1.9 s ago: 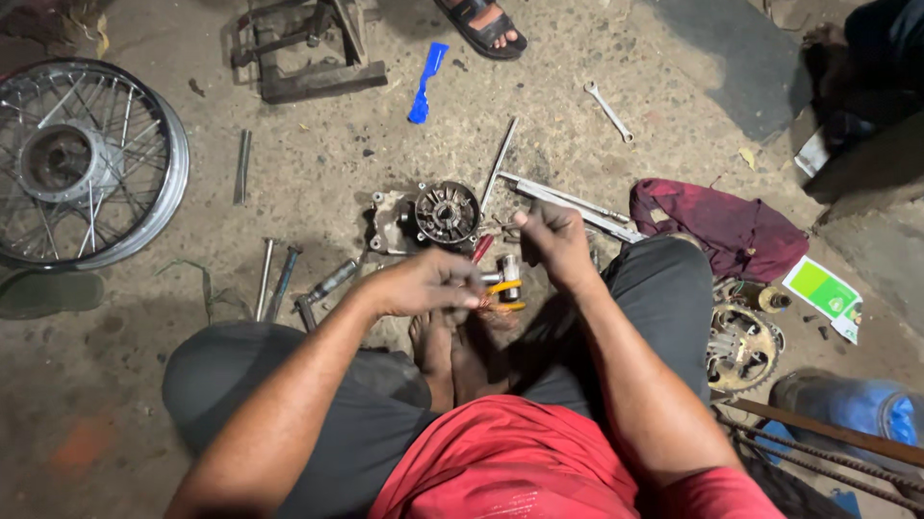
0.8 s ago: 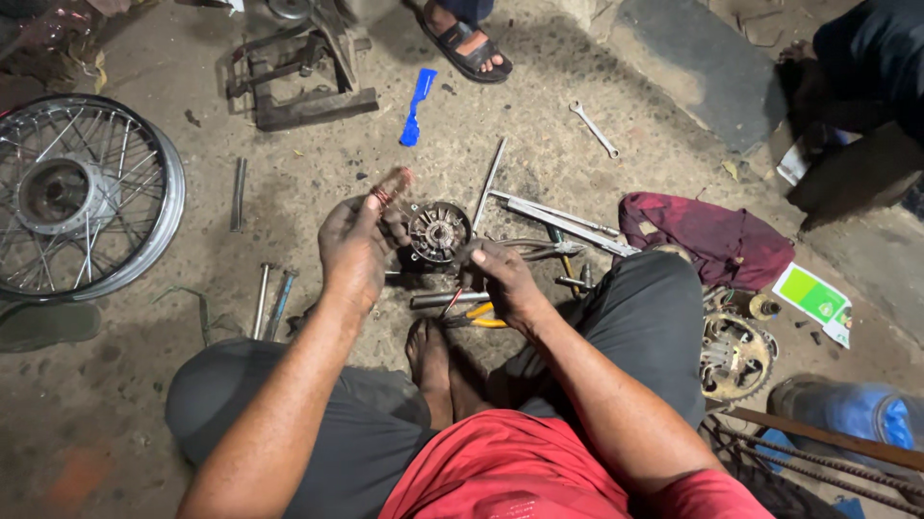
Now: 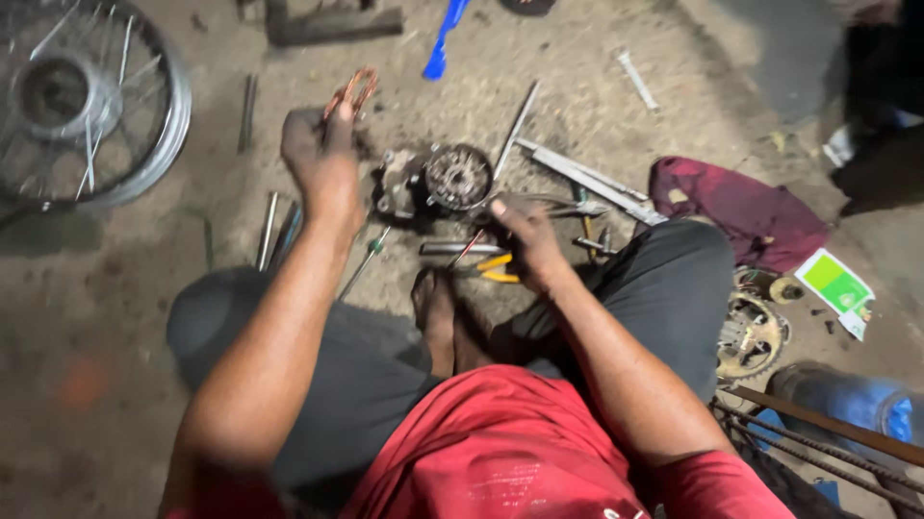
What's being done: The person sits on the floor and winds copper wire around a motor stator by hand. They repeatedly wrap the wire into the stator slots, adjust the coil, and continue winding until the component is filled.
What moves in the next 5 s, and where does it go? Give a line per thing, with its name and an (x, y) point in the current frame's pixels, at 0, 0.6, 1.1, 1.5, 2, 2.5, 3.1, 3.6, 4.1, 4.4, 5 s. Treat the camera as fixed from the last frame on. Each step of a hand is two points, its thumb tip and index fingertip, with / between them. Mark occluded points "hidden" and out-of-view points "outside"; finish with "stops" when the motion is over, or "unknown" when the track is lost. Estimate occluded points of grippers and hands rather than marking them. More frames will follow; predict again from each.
copper wire bundle: (352, 95) (487, 196) (458, 170) (483, 203) (487, 197) (435, 144) (387, 118) (362, 120) (468, 218) (482, 231) (462, 186)
small copper coil bobbin: (491, 221) (500, 226) (508, 231) (515, 236) (505, 223) (496, 210) (497, 218) (489, 207) (527, 188) hidden hidden
left hand: (345, 109)/(339, 122) (469, 212)/(471, 204) (448, 176)/(442, 172) (479, 206)/(481, 205) (486, 212)/(480, 197) (443, 154)/(436, 158) (399, 121)/(392, 123) (390, 117)/(381, 111) (454, 216)/(456, 183) (480, 236)/(490, 193) (456, 207)/(452, 171)
right hand: (495, 214)/(483, 227) (546, 192)/(545, 214) (489, 222)/(504, 240) (540, 197)/(524, 206) (514, 203)/(507, 210) (523, 204)/(487, 211) (540, 182)/(487, 213) (511, 202)/(487, 209) (512, 202)/(512, 204) (494, 230)/(497, 232) (491, 224)/(492, 225)

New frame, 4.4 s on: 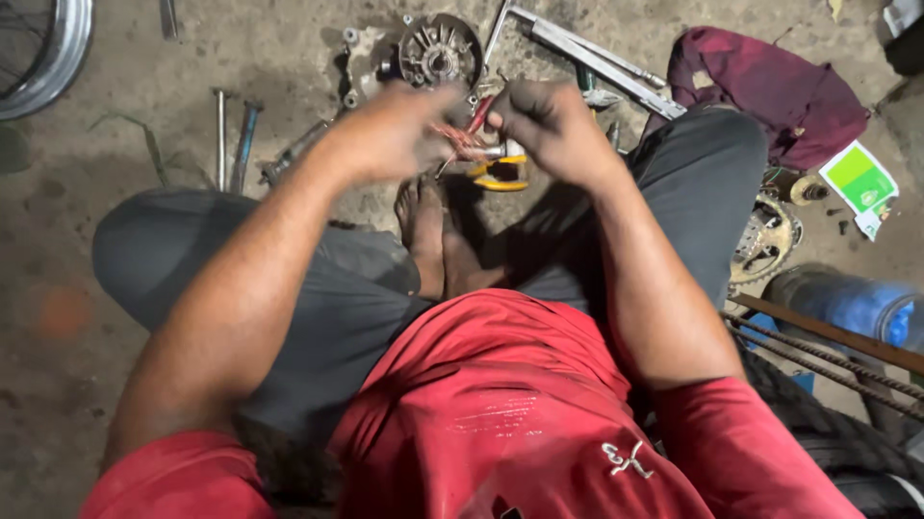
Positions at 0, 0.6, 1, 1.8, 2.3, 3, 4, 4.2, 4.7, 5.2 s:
copper wire bundle: (458, 140) (432, 80) (372, 58) (383, 96) (481, 182) (461, 175) (436, 156) (462, 72) (402, 83) (489, 178)
small copper coil bobbin: hidden hidden hidden hidden (507, 118) (479, 125) hidden hidden hidden hidden
left hand: (455, 147)/(466, 88) (427, 109)/(418, 59) (407, 77)/(414, 54) (400, 108)/(400, 79) (453, 153)/(458, 118) (442, 150)/(451, 119) (420, 151)/(431, 123) (438, 105)/(443, 92) (405, 116)/(406, 84) (437, 156)/(456, 114)
right hand: (474, 137)/(479, 139) (471, 129)/(473, 131) (465, 121)/(479, 135) (481, 150)/(467, 138) (472, 132)/(472, 113) (472, 143)/(463, 126) (475, 140)/(463, 123) (473, 168)/(473, 155) (461, 155)/(457, 146) (463, 150)/(459, 139)

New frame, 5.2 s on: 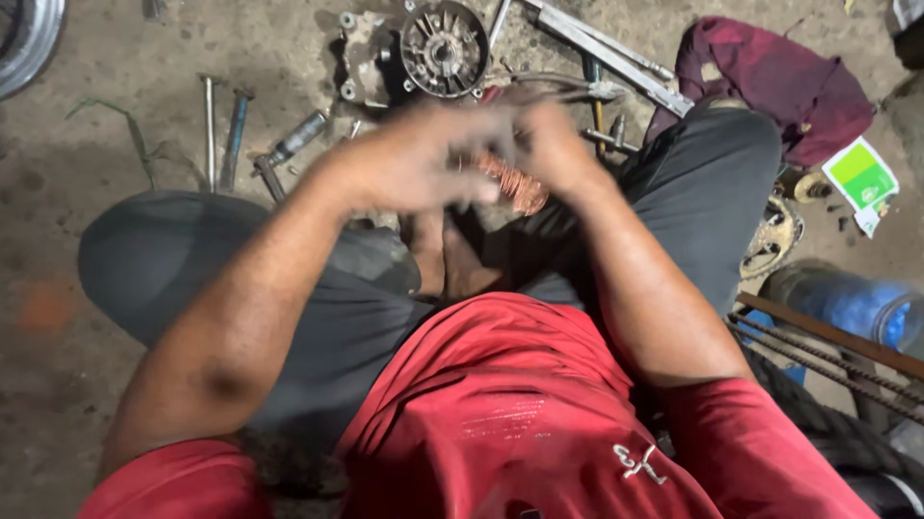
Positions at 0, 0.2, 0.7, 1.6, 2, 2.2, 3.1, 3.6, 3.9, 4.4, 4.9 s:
copper wire bundle: (508, 179) (428, 93) (495, 147) (471, 177) (474, 187) (446, 52) (472, 172) (483, 86) (478, 89) (467, 24) (414, 44)
small copper coil bobbin: hidden hidden hidden hidden hidden hidden (496, 143) (489, 142) (484, 134) (475, 121) (494, 98)
left hand: (457, 152)/(481, 110) (424, 116)/(434, 80) (466, 141)/(478, 99) (462, 181)/(472, 154) (440, 155)/(474, 107) (454, 84)/(445, 50) (463, 163)/(467, 140) (464, 109)/(458, 67) (473, 115)/(473, 79) (459, 62)/(459, 36) (430, 18)/(423, 4)
right hand: (481, 146)/(478, 134) (485, 145)/(477, 134) (485, 153)/(476, 130) (493, 139)/(480, 122) (477, 143)/(480, 128) (480, 151)/(482, 137) (485, 155)/(484, 141) (483, 125)/(482, 131) (477, 129)/(474, 134) (468, 155)/(470, 114) (505, 102)/(480, 82)

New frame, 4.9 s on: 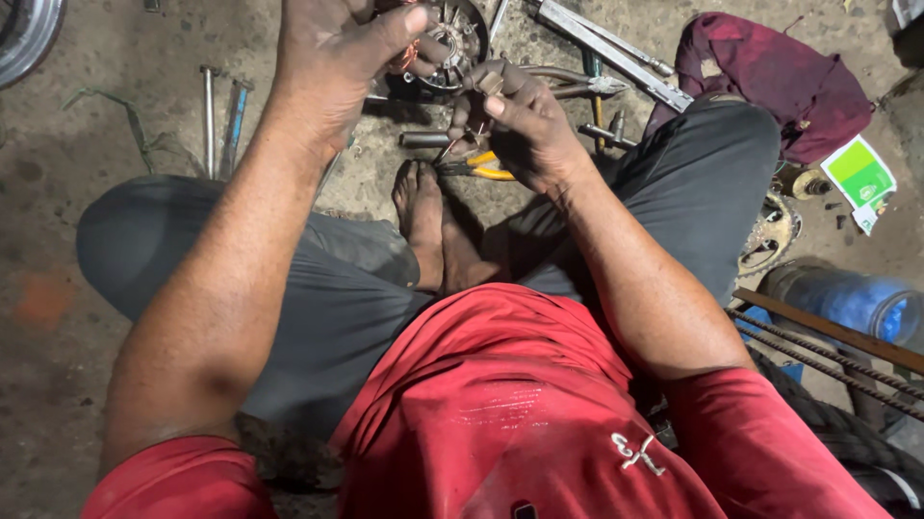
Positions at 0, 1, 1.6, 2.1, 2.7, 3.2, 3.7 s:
copper wire bundle: (404, 40) (387, 41) (405, 14) (419, 19) (450, 46) hidden hidden
small copper coil bobbin: (487, 95) (514, 74) (501, 83) (501, 92) (507, 88) (525, 65) (546, 58)
left hand: (420, 14)/outside (400, 2)/outside (423, 33)/outside (435, 53)/(418, 0) (450, 88)/(437, 24) (395, 6)/outside outside
right hand: (497, 98)/(472, 79) (510, 81)/(509, 55) (501, 91)/(516, 71) (493, 100)/(513, 85) (502, 99)/(506, 78) (542, 67)/(538, 31) (545, 69)/(537, 42)

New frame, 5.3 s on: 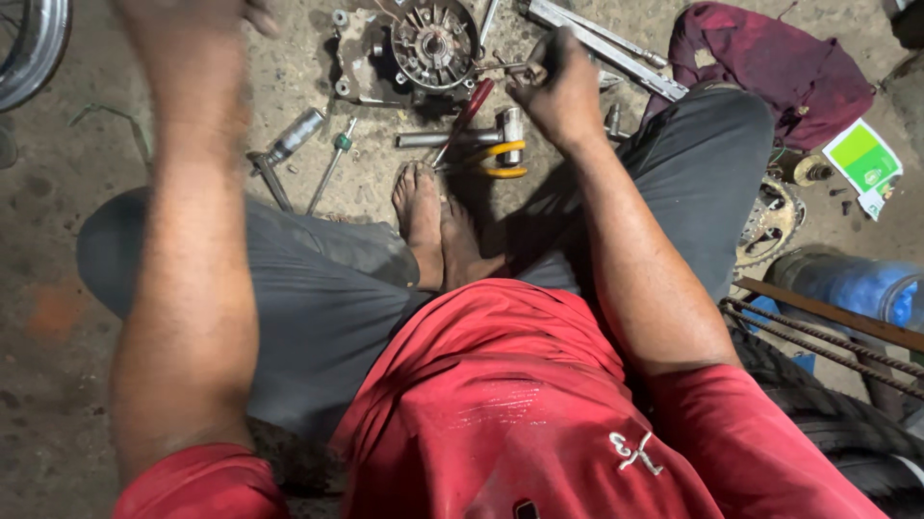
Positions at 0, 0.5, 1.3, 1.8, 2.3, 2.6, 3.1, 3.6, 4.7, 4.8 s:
copper wire bundle: hidden (388, 16) (401, 41) (454, 59) (484, 66) (457, 71) (402, 36) (413, 48) (433, 65) (400, 52)
small copper coil bobbin: (528, 75) (450, 154) (457, 137) (471, 169) (471, 141) (472, 124) (472, 97) (485, 87) (490, 86) (472, 70)
left hand: outside (402, 42)/outside (419, 88)/(420, 49) (428, 76)/(439, 27) (462, 105)/(470, 68) (454, 102)/(443, 54) (416, 66)/(400, 10) (431, 80)/(438, 45) (458, 106)/(446, 53) (444, 94)/(429, 50)
right hand: (498, 93)/(524, 50) (449, 131)/(451, 124) (456, 140)/(447, 112) (455, 129)/(447, 124) (484, 79)/(464, 128) (465, 103)/(463, 109) (476, 118)/(467, 93) (506, 53)/(493, 63) (468, 94)/(470, 93) (468, 95)/(467, 91)

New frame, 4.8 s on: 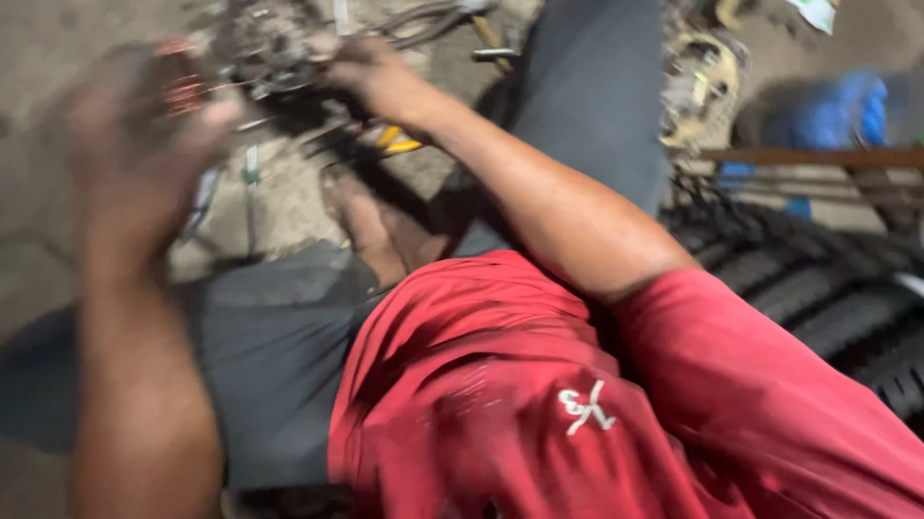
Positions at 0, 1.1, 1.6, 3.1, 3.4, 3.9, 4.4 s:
copper wire bundle: (179, 78) (229, 94) (192, 93) (328, 182) (262, 85) (237, 43) (289, 109)
small copper coil bobbin: (326, 55) (379, 49) (344, 61) (318, 115) (319, 117) (320, 122) (321, 126)
left hand: (251, 100)/(213, 61) (255, 131)/(229, 92) (239, 132)/(217, 90) (302, 183)/(293, 130) (259, 116)/(245, 71) (246, 74)/(197, 36) (299, 124)/(256, 68)
right hand: (332, 81)/(335, 77) (350, 61)/(370, 41) (354, 66)/(348, 53) (322, 135)/(319, 118) (327, 137)/(311, 106) (307, 105)/(307, 102) (327, 145)/(296, 111)

